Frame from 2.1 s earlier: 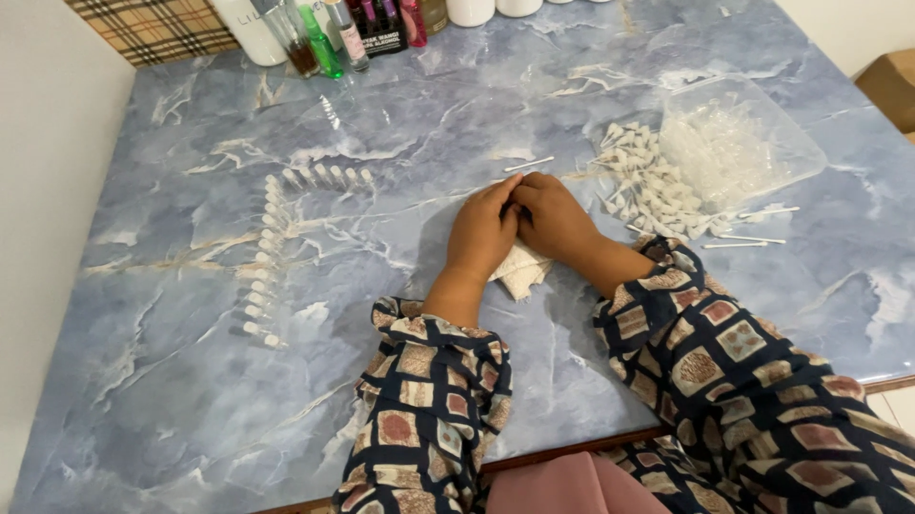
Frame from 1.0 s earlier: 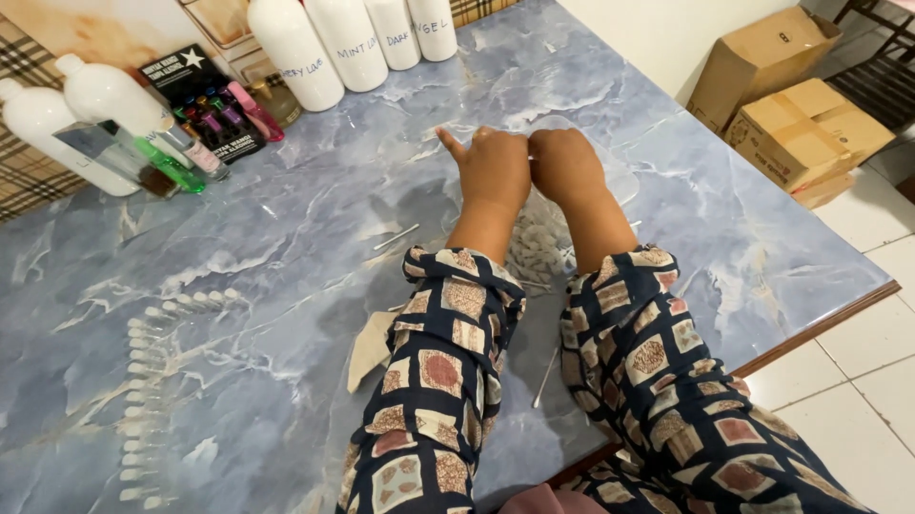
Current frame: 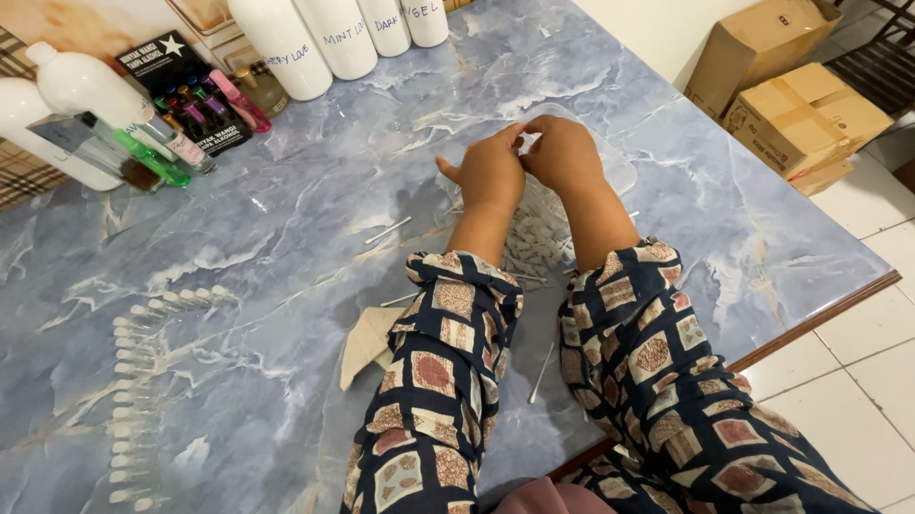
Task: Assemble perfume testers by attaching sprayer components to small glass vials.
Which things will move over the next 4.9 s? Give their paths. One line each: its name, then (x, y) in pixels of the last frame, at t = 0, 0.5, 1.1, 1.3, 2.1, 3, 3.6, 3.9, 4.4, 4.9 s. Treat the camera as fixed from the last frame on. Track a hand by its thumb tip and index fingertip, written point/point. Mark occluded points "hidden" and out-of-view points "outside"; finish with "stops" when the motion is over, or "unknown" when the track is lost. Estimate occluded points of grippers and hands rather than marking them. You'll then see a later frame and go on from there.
small clear glass vial: (523, 137) (509, 125) (375, 198) (356, 263) (349, 276) (358, 263) (351, 263) stops
left hand: (511, 154)/(522, 129) (500, 133)/(510, 105) (372, 203)/(364, 179) (344, 260)/(340, 240) (350, 282)/(337, 253) (362, 273)/(355, 254) (358, 273)/(339, 259) (356, 273)/(344, 258) (357, 276)/(348, 257) (355, 274)/(338, 260)
right hand: (525, 162)/(527, 134) (511, 138)/(510, 114) (381, 211)/(384, 194) (364, 271)/(362, 254) (369, 284)/(349, 265) (362, 272)/(342, 251) (363, 254)/(353, 243) (360, 252)/(355, 239) (361, 274)/(336, 251) (365, 263)/(350, 247)

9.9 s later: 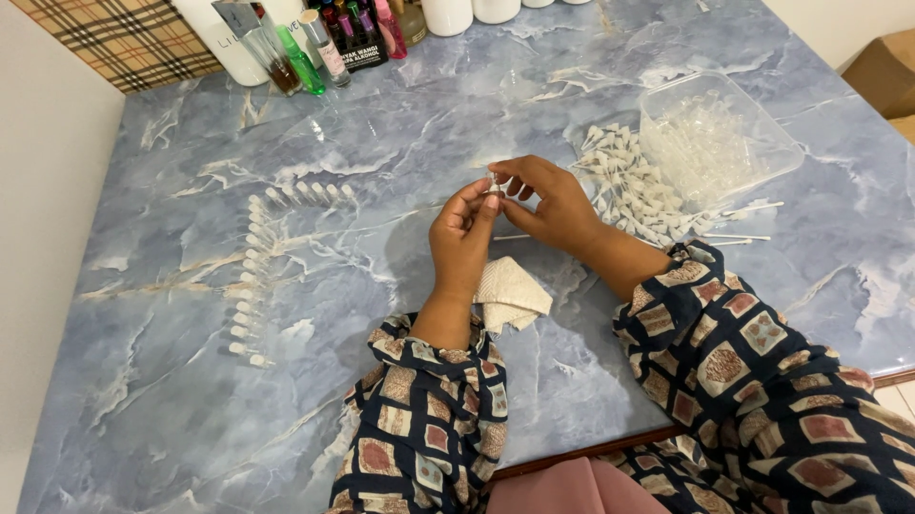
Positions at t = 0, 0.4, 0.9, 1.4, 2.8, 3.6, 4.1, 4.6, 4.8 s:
small clear glass vial: (493, 187) (492, 185) (496, 190) (492, 187) (470, 186) (479, 191) stops
cream folded cloth: (510, 293) (510, 293) (510, 293) (510, 293) (526, 201) (496, 233) (501, 224) stops
left hand: (494, 199)/(486, 177) (491, 196)/(487, 177) (504, 203)/(487, 183) (497, 197)/(491, 181) (471, 190)/(466, 181) (476, 194)/(467, 178) (483, 198)/(478, 181) stops
right hand: (498, 198)/(492, 168) (500, 198)/(491, 170) (500, 201)/(488, 175) (499, 201)/(489, 172) (509, 187)/(514, 157) (497, 201)/(495, 194) (503, 183)/(502, 181) stops

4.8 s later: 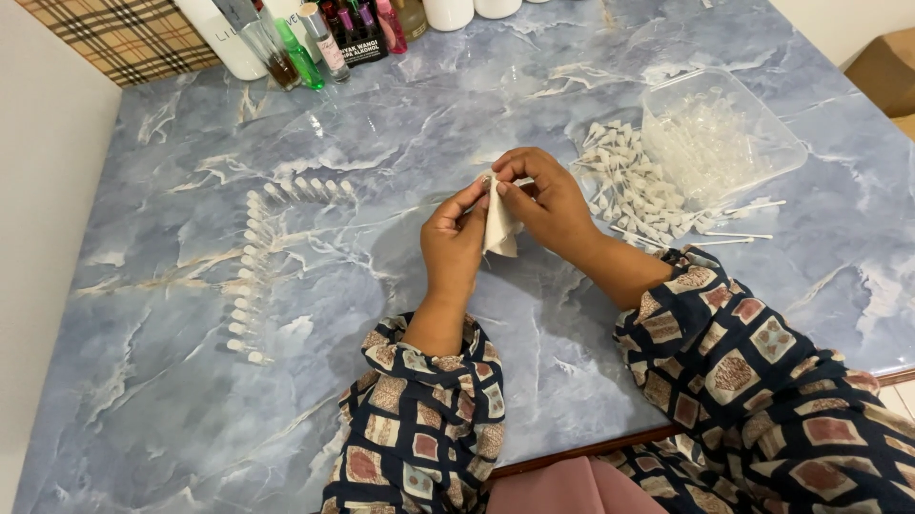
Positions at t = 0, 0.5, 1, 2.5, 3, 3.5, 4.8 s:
left hand: (486, 198)/(479, 178) (491, 201)/(480, 179) (477, 195)/(472, 179) (467, 190)/(466, 185) (475, 194)/(472, 177) stops
right hand: (500, 184)/(502, 182) (492, 186)/(494, 184) (490, 192)/(490, 178) (490, 202)/(491, 186) stops

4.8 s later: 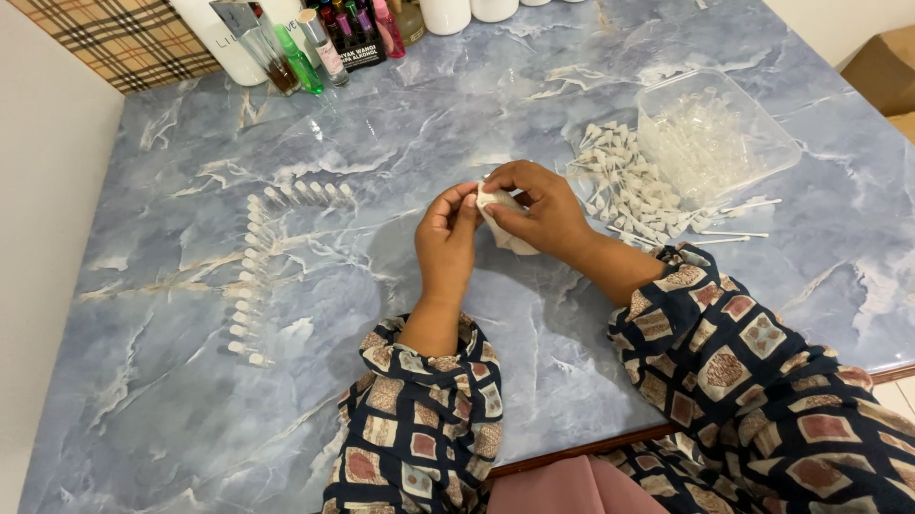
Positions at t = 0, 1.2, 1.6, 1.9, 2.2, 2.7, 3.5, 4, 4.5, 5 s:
small clear glass vial: hidden (450, 205) (454, 193) (467, 204) stops
cream folded cloth: (505, 224) (503, 250) (509, 281) stops
white cotton swab: hidden hidden hidden (507, 211) (507, 211) (503, 197) (487, 204) stops
left hand: (469, 196)/(470, 182) (445, 191)/(447, 192) (464, 197)/(449, 183) (483, 204)/(472, 188) (482, 206)/(473, 190) (478, 211)/(472, 195) (479, 218)/(481, 201) stops
right hand: (487, 205)/(490, 189) (488, 229)/(486, 215) (476, 252)/(475, 243) (530, 190)/(512, 163) (518, 200)/(515, 194) (516, 197)/(524, 194) (505, 201)/(508, 202) (501, 200)/(501, 200) (502, 201)/(489, 179) (504, 203)/(489, 170)

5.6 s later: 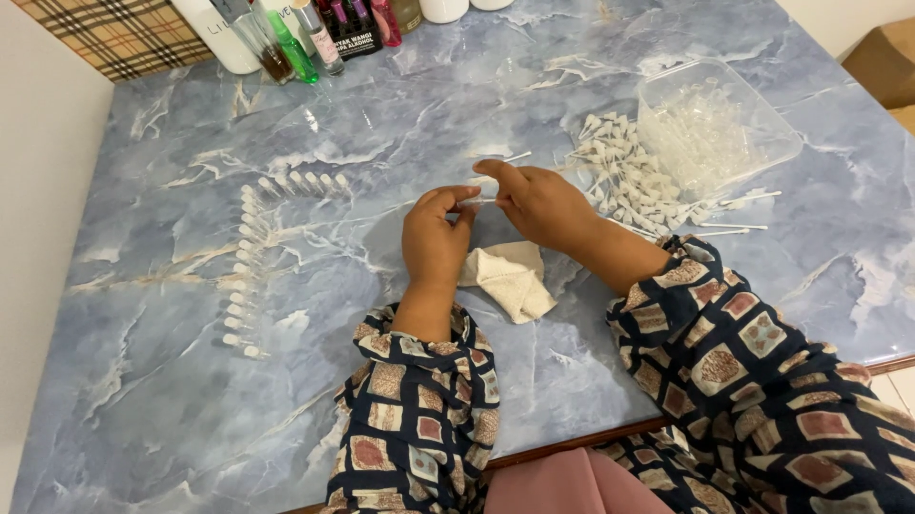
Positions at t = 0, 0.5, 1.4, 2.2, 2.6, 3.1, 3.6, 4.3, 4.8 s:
small clear glass vial: (466, 201) (462, 201) (478, 183) (483, 185) (485, 187) (498, 156) (507, 146) (518, 133) (448, 205)
white cotton swab: (486, 201) (491, 198) (500, 242) stops
white sprayer cap with stem: hidden hidden hidden hidden hidden hidden hidden (536, 136) (457, 204)
left hand: (475, 207)/(478, 191) (471, 210)/(474, 192) (489, 196)/(483, 175) (485, 206)/(482, 179) (489, 210)/(481, 178) (509, 171)/(502, 136) (571, 159)/(585, 144) (535, 131)/(530, 114) (445, 199)/(446, 192)
right hand: (502, 200)/(483, 166) (513, 197)/(497, 178) (503, 205)/(488, 179) (503, 215)/(490, 185) (505, 215)/(491, 182) (586, 135)/(584, 119) (593, 151)/(587, 149) (538, 143)/(538, 132) (497, 221)/(494, 211)

